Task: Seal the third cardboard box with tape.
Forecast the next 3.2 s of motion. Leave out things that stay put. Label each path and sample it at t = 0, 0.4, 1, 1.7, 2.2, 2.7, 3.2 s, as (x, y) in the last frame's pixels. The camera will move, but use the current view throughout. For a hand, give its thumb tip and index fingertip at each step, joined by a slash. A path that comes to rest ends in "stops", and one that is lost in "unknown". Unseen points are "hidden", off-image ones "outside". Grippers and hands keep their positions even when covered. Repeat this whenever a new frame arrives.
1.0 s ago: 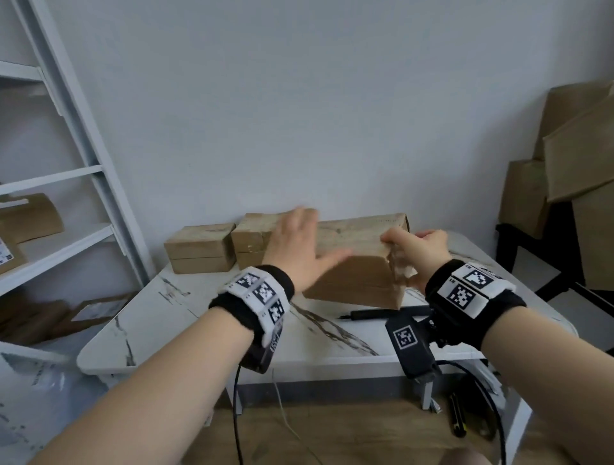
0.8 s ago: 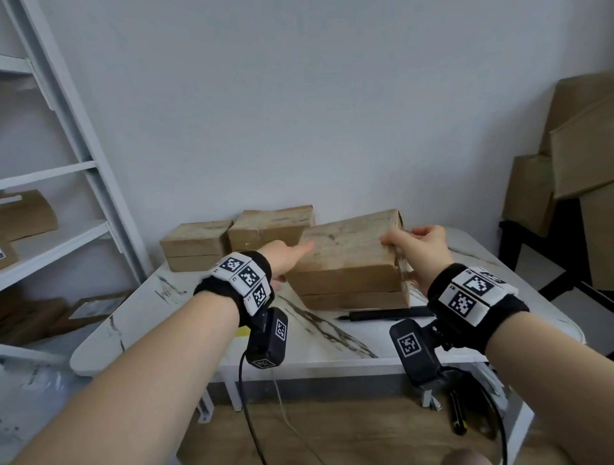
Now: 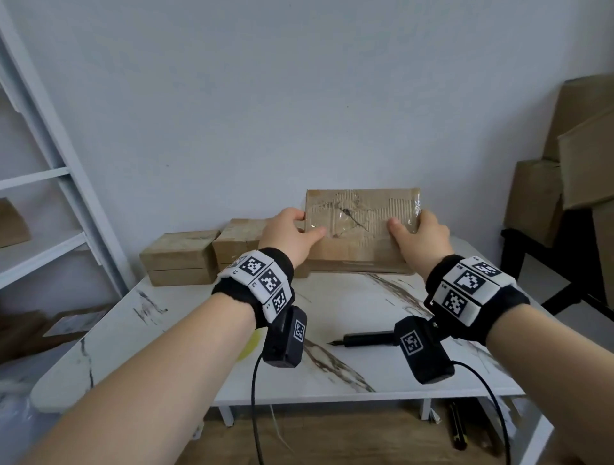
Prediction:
taped brown cardboard box: (361, 230) (369, 256) (363, 258) (340, 240) (338, 239) (341, 246) (341, 246)
black utility knife: (378, 338) (378, 338) (378, 338) (378, 338) (378, 338) (378, 338) (345, 288)
left hand: (326, 226)/(308, 215) (341, 252)/(329, 250) (347, 244)/(333, 242) (284, 252)/(287, 229) (287, 236)/(281, 225) (328, 276)/(322, 259) (287, 319)/(259, 289)
right hand: (388, 216)/(410, 214) (368, 249)/(406, 227) (349, 259)/(368, 233) (330, 240)/(346, 223) (327, 251)/(350, 238) (387, 356)/(385, 329) (359, 296)/(355, 295)

